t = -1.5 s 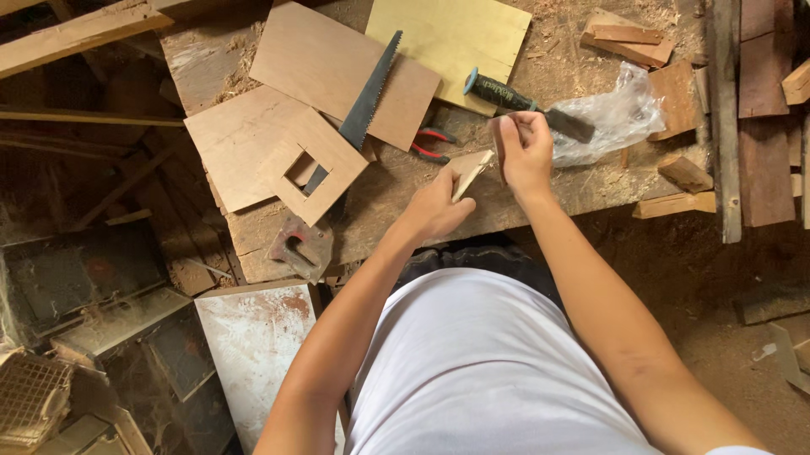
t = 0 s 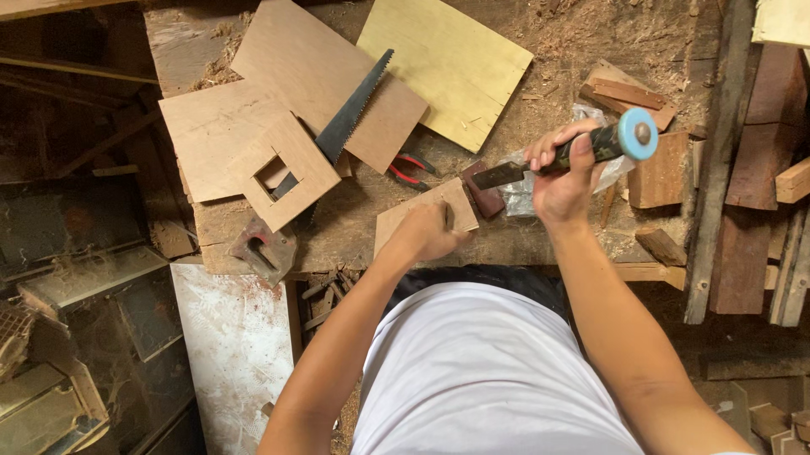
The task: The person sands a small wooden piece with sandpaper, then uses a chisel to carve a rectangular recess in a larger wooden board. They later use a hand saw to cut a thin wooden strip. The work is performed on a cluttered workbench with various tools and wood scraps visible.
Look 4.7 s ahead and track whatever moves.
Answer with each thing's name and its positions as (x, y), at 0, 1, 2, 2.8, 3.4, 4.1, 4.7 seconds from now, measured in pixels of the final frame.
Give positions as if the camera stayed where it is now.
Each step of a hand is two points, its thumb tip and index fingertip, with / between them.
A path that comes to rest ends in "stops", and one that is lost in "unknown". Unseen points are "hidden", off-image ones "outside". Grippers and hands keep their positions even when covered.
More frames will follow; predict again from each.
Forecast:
chisel with blue-capped handle: (567, 153) (552, 147) (513, 180) (516, 198) (499, 191) (529, 193) (490, 203)
right hand: (581, 141)/(563, 143) (634, 120)/(549, 107) (513, 153)/(518, 161) (517, 182)/(517, 186) (500, 164)/(503, 172) (539, 172)/(542, 182) (491, 185)/(499, 183)

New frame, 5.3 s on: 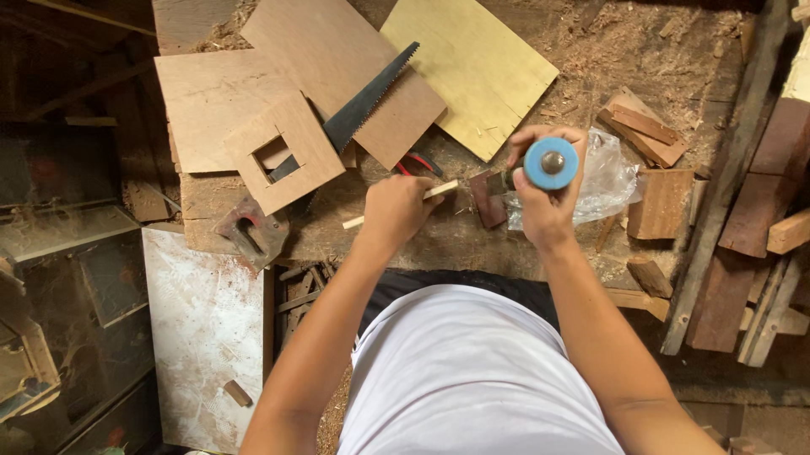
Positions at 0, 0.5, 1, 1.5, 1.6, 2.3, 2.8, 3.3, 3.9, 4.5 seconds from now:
small plywood piece with rectangular cutout: (402, 205) (400, 192) (403, 192) (401, 192) (397, 187) (396, 193) (401, 198) stops
chisel with blue-capped handle: (524, 174) (491, 163) (502, 172) (554, 152) (563, 149) (554, 150) (502, 178) (475, 186) (490, 188) (495, 182)
left hand: (438, 198)/(433, 194) (437, 191)/(426, 187) (433, 192)/(428, 191) (434, 191)/(425, 186) (433, 187)/(418, 184) (430, 195)/(425, 187) (437, 193)/(431, 191) stops
right hand: (513, 171)/(537, 155) (481, 147)/(492, 139) (489, 161)/(495, 162) (604, 112)/(593, 127) (620, 110)/(605, 123) (587, 113)/(575, 127) (489, 158)/(492, 164) (464, 180)/(466, 181) (486, 182)/(493, 181) (490, 179)/(484, 190)

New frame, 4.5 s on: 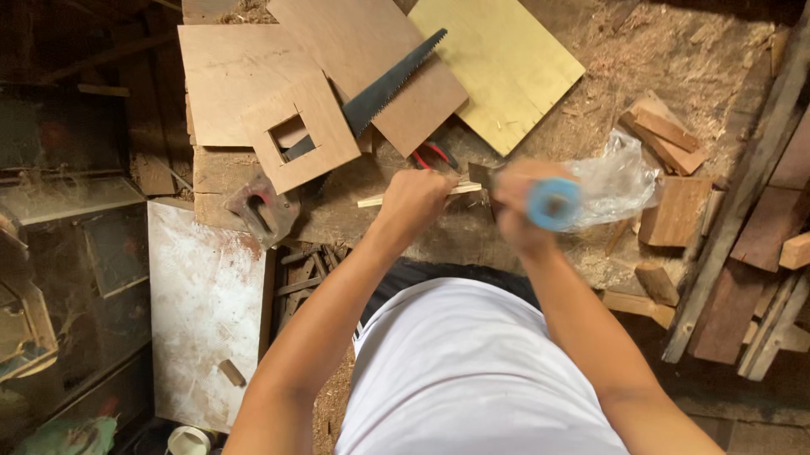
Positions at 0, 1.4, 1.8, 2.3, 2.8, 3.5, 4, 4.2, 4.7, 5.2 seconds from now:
chisel with blue-capped handle: (518, 190) (512, 190) (556, 201) (511, 186) (531, 194) (517, 191) (559, 193) (513, 189) (543, 196) (571, 191)
right hand: (513, 187)/(506, 197) (516, 184)/(520, 184) (565, 184)/(557, 203) (517, 170)/(521, 174) (537, 172)/(530, 187) (528, 175)/(531, 177) (561, 176)/(556, 186) (509, 175)/(509, 187) (546, 177)/(532, 201) (591, 170)/(586, 177)

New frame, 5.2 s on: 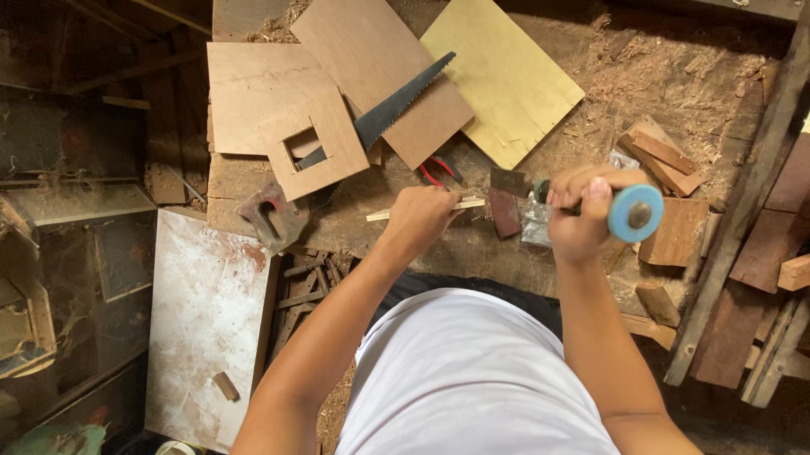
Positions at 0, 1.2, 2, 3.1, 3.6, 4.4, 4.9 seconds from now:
chisel with blue-capped handle: (572, 198) (548, 195) (550, 206) (529, 234) (503, 265) (484, 278) (483, 261)
left hand: (457, 210)/(446, 208) (454, 206)/(447, 207) (451, 224)/(458, 210) (454, 236)/(445, 224) (446, 246)/(438, 231) (437, 240)/(446, 189) (436, 242)/(445, 188)
right hand: (592, 179)/(587, 185) (556, 185)/(559, 188) (553, 196)/(554, 201) (547, 241)/(546, 218) (494, 290)/(505, 255) (478, 313)/(491, 276) (478, 293)/(490, 255)

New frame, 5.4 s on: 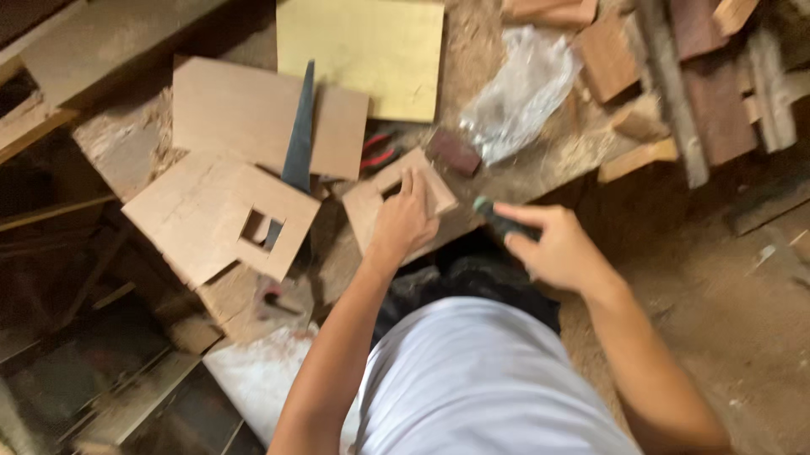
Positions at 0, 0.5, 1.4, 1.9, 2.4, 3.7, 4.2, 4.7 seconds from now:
chisel with blue-capped handle: (494, 215) (477, 192) (469, 202) (466, 192) (466, 194) (444, 182) (461, 178) (456, 185)
left hand: (432, 215)/(414, 167) (430, 206)/(410, 163) (434, 208)/(408, 166) (429, 207)/(407, 180) (425, 199)/(405, 178) (429, 202)/(407, 187) (428, 206)/(409, 187) (430, 212)/(413, 192)
right hand: (498, 229)/(481, 199) (476, 210)/(477, 188) (483, 204)/(483, 223) (484, 204)/(487, 220) (479, 199)/(478, 215) (466, 184)/(464, 202) (477, 184)/(476, 201) (473, 183)/(473, 200)

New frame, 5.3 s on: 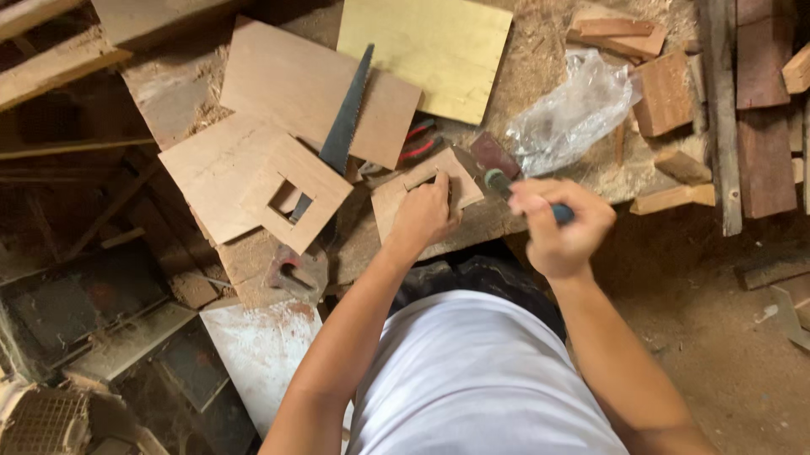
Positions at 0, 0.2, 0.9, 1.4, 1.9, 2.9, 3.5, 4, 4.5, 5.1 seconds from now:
chisel with blue-capped handle: (513, 191) (501, 186) (504, 192) (491, 173) (493, 177) (520, 195) (520, 199) (525, 192) (495, 185) (510, 193)
right hand: (525, 184)/(516, 201) (517, 183)/(511, 200) (513, 196)/(513, 215) (507, 171)/(508, 189) (503, 177)/(501, 191) (528, 194)/(526, 210) (532, 188)/(525, 207) (535, 188)/(528, 208) (504, 192)/(503, 203) (527, 198)/(522, 213)

